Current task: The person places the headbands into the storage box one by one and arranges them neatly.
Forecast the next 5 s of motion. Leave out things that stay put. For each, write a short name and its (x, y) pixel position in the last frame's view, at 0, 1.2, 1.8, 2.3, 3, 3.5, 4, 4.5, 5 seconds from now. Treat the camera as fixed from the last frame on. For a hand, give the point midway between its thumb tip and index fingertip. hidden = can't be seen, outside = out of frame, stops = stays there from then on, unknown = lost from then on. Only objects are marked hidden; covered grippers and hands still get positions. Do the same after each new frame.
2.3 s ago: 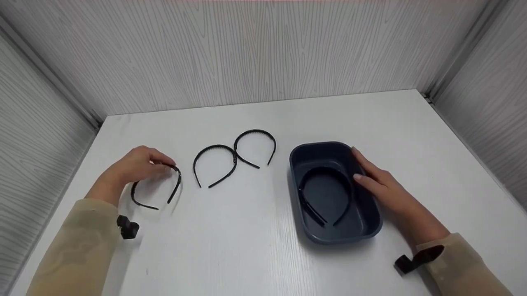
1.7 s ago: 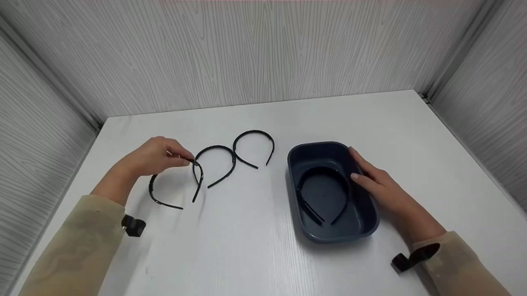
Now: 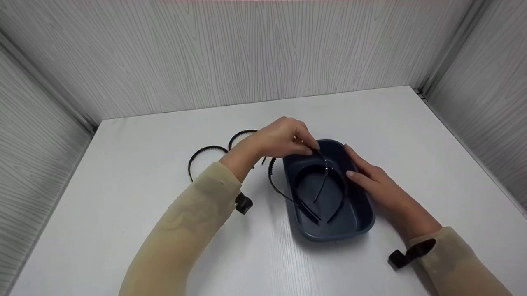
black headband: (298, 173) (318, 184) (319, 189) (320, 192) stops
left hand: (311, 148) (332, 159) (333, 162) (336, 166) (336, 167) (336, 168) (336, 168) (336, 168) (326, 157)

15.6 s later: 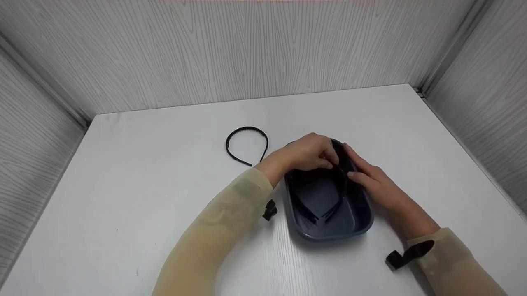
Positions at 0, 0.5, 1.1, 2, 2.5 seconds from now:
left hand: (332, 162) (331, 161) (330, 162) (329, 162) (317, 143)

